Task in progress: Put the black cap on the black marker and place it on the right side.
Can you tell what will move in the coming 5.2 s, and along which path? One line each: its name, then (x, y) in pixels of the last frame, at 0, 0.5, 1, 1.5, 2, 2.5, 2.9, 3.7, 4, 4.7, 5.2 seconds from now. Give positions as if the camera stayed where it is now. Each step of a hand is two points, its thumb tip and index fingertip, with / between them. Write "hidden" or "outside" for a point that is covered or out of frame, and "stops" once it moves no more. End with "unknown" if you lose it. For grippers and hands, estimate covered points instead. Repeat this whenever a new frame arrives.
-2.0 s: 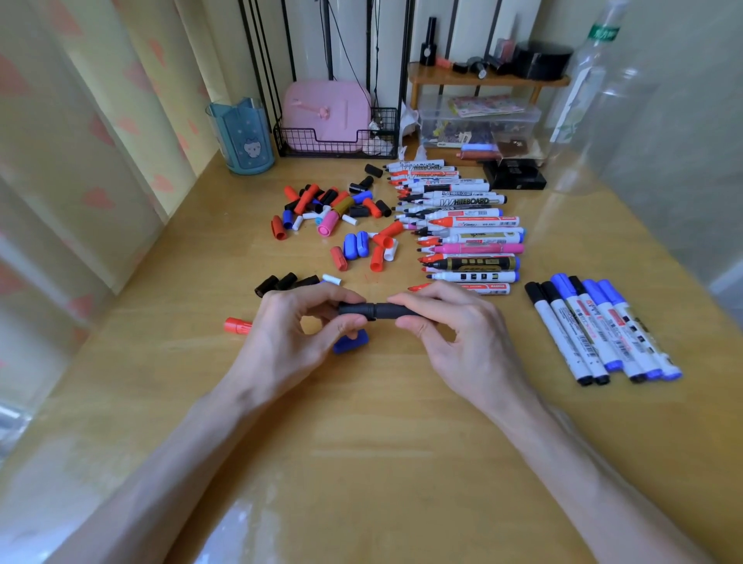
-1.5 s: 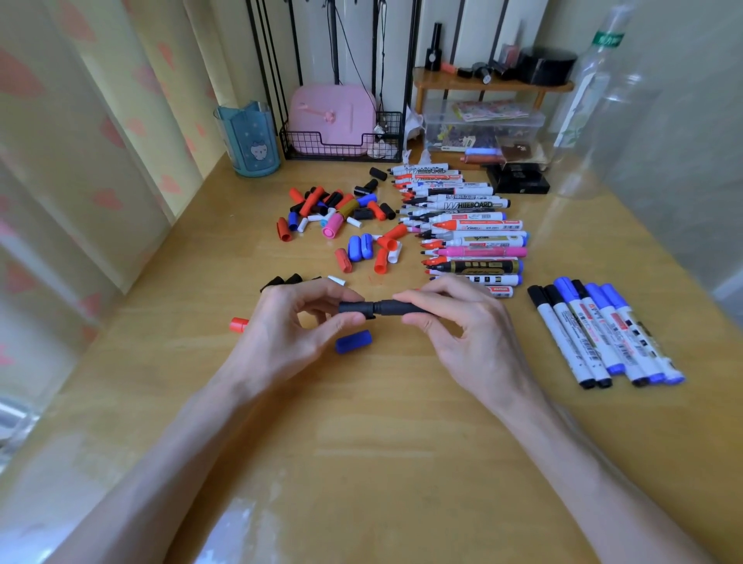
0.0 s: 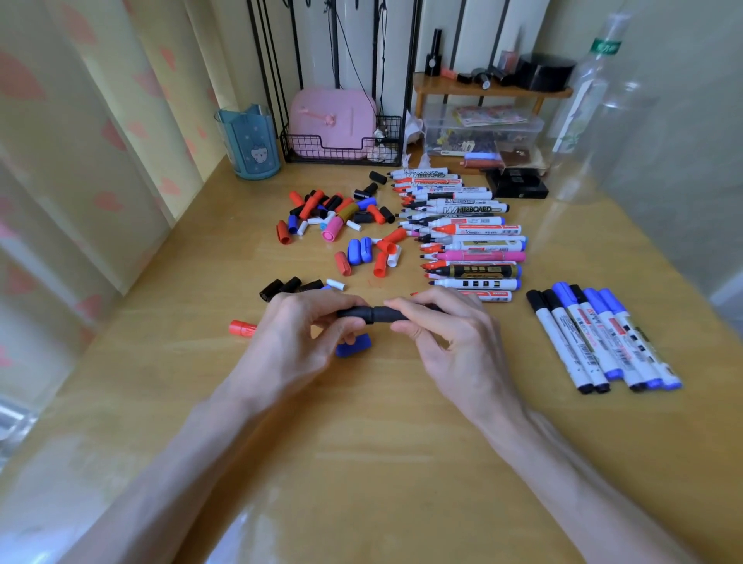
black marker with red end: (402, 313) (397, 322) (420, 298) (408, 304) (409, 303) (411, 305) (411, 304) (412, 301) (411, 304) (407, 309) (404, 304)
black cap with clip: (354, 314) (350, 323) (315, 322) stops
blue cap with clip: hidden (321, 299) (321, 299) (321, 299) (321, 299) (321, 299) (321, 299) (350, 295) (364, 304) (367, 307) (356, 300)
short black cap: (271, 290) (271, 290) (271, 290) (271, 290) (271, 290) (288, 299) stops
short black cap: (290, 285) (290, 285) (290, 285) (290, 285) (288, 292) (309, 302) (309, 302) (309, 302) hidden hidden hidden
left hand: (356, 318)/(368, 313) (353, 320)/(360, 328) (325, 324)/(334, 306) (287, 291)/(292, 271) (301, 298)/(282, 266) (289, 303)/(293, 283) (314, 298)/(318, 286) (340, 300)/(342, 289) (357, 311)/(364, 301) (363, 308)/(372, 302) (356, 304)/(363, 294)
right hand: (401, 316)/(393, 298) (394, 325)/(390, 311) (428, 306)/(422, 286) (415, 312)/(410, 291) (414, 312)/(410, 292) (414, 313)/(411, 292) (415, 312)/(410, 292) (414, 310)/(411, 285) (414, 312)/(408, 286) (411, 313)/(404, 292) (408, 311)/(404, 288)

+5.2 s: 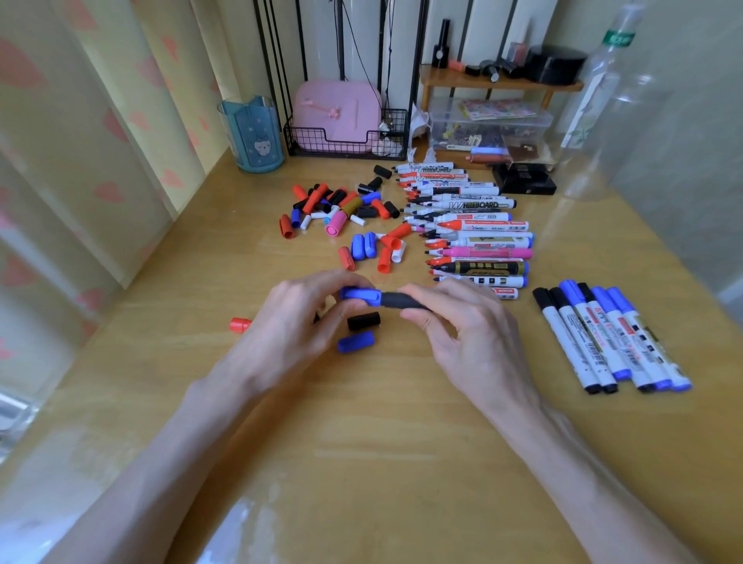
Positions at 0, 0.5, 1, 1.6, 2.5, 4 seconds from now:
black marker with red end: (409, 301) (420, 299) (420, 299) (409, 310) (421, 298) (423, 291)
blue cap with clip: (361, 297) (348, 309) hidden hidden (346, 312) (346, 312)
blue cap: (356, 342) (356, 342) (354, 308) (368, 310) (350, 342) (353, 340)
short orange cap: (391, 242) (391, 242) (391, 242) (391, 242) (391, 242) (352, 279)
left hand: (360, 300)/(367, 290) (348, 304)/(343, 299) (356, 311)/(348, 306) (368, 311)/(375, 303) (354, 353)/(361, 332) (355, 286)/(350, 284)
right hand: (412, 308)/(408, 285) (427, 308)/(422, 287) (433, 304)/(422, 283) (414, 313)/(406, 294) (428, 306)/(425, 284) (429, 299)/(429, 275)

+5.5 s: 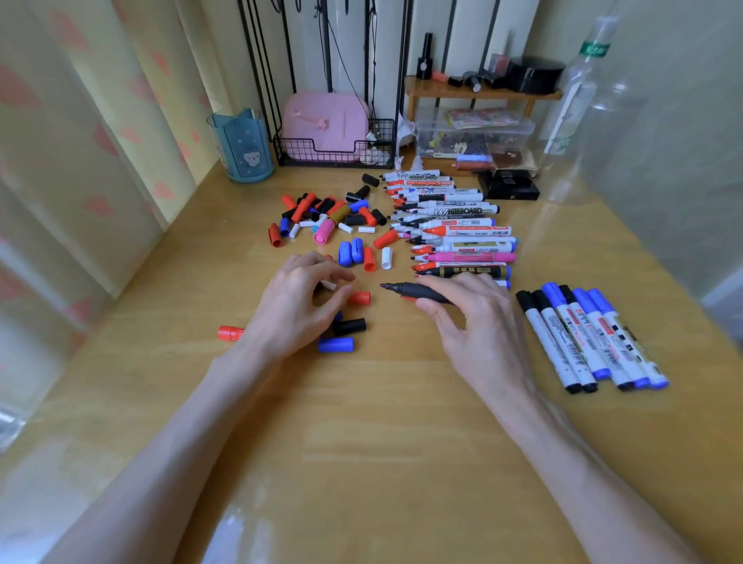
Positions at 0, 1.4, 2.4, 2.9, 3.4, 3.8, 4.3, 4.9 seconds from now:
white cap: (387, 258) (346, 284) (364, 286) (373, 300) stops
dull red cap: (330, 264) (330, 264) (330, 264) (330, 264) (329, 273) (328, 270) (362, 284) (360, 286)
left hand: (347, 287)/(350, 278) (351, 294)/(356, 285) (366, 294)/(370, 281) (324, 274)/(328, 245) (327, 274)/(334, 265) (329, 280)/(332, 253) (365, 295)/(378, 270) (361, 298)/(371, 280)

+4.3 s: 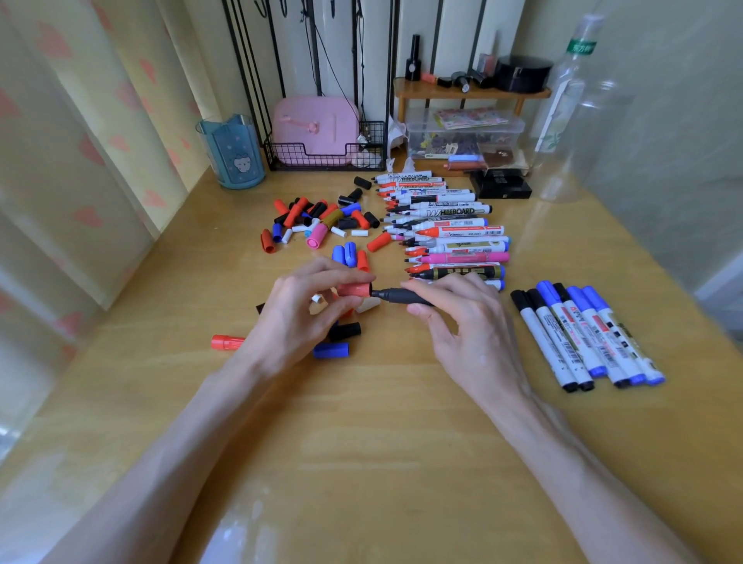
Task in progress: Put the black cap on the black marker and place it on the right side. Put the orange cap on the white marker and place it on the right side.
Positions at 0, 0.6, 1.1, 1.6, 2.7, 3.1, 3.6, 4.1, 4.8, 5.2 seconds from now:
black marker with red end: (409, 297) (403, 300) (410, 305) (409, 306) (415, 302) (416, 320) (530, 297) (587, 303) (592, 337) (592, 337)
dull red cap: (354, 290) (352, 291) (360, 304) (368, 303) (355, 294) (363, 303) (509, 275) (561, 288) stops
white marker with orange tip: (409, 301) (409, 301) (409, 301) (409, 301) (409, 301) (409, 301) (409, 301) (409, 301) (446, 305) (439, 312)
left hand: (359, 300)/(371, 274) (355, 303)/(365, 285) (368, 312)/(368, 294) (376, 304)/(378, 302) (363, 304)/(366, 289) (375, 309)/(381, 300) (451, 337)/(455, 306) (436, 330)/(447, 308) (345, 320)/(346, 305) (335, 359)/(332, 341)
right hand: (419, 306)/(411, 280) (416, 309)/(408, 285) (407, 311)/(407, 283) (415, 311)/(410, 293) (412, 314)/(419, 285) (397, 320)/(404, 315) (509, 286)/(520, 280) (570, 289)/(582, 288) (452, 315)/(455, 294) (441, 315)/(444, 304)

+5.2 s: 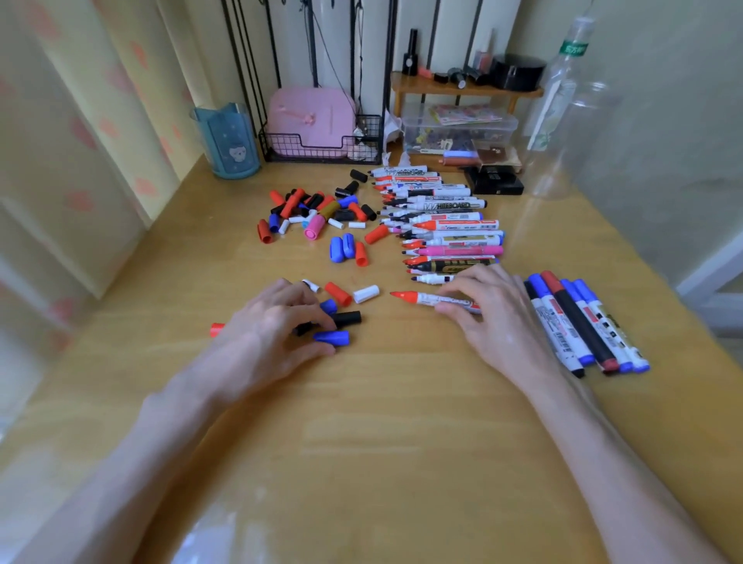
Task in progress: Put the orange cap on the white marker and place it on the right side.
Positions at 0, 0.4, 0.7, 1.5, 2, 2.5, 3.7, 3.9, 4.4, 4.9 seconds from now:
blue cap: (332, 338) (332, 309) (346, 316) (330, 307) (340, 330) stops
long orange cap: (217, 330) (217, 330) (217, 330) (217, 330) (217, 330) (229, 332) (333, 297) (338, 301) (356, 312) (378, 307)
white marker with orange tip: (439, 301) (414, 301) (402, 309) (393, 299) (411, 294) (406, 298) (404, 292) (404, 296) (405, 308) (438, 305)
left hand: (337, 347)/(332, 329) (335, 318)/(334, 306) (347, 324)/(349, 313) (328, 304)/(334, 307) (329, 327)/(330, 313) (242, 345)/(248, 321) (327, 305)/(319, 299) (330, 310)/(328, 302) (349, 312)/(353, 318) (374, 307)/(380, 292)
right hand: (440, 305)/(442, 295) (420, 306)/(419, 299) (405, 314)/(407, 307) (412, 305)/(398, 289) (420, 300)/(413, 287) (415, 303)/(407, 291) (412, 299)/(403, 284) (406, 303)/(398, 288) (404, 314)/(395, 305) (396, 316)/(407, 306)

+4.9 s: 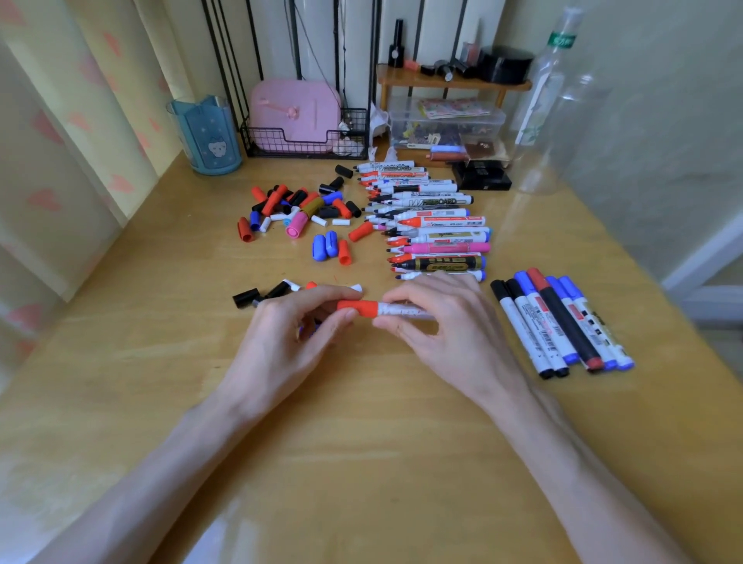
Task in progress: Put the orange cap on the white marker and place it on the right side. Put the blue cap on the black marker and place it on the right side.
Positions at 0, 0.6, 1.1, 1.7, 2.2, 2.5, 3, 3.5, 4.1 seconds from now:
blue cap: (318, 333) (318, 333) (318, 333) (318, 333) (318, 333) (318, 333) (322, 309) (338, 302) (339, 304)
long orange cap: (358, 308) (499, 298) hidden hidden hidden (476, 295) stops
white marker with orange tip: (406, 310) (572, 352) (522, 359) stops
black marker with gold label: (441, 263) (441, 263) (441, 263) (436, 267) (426, 262) (391, 280) (399, 285) (392, 295) (389, 300)
left hand: (353, 308)/(360, 293) (406, 294)/(415, 277) (358, 284)/(372, 269) (344, 283)/(355, 271) (324, 287)/(334, 279) (303, 289)/(305, 288) (332, 317)/(323, 308) (344, 309)/(339, 302) (341, 308)/(341, 305)
right hand: (376, 317)/(388, 307) (491, 307)/(498, 291) (457, 280)/(463, 248) (453, 283)/(455, 256) (446, 274)/(442, 255) (412, 295)/(396, 272) (423, 291)/(406, 273) (409, 301)/(390, 286) (408, 305)/(388, 286)

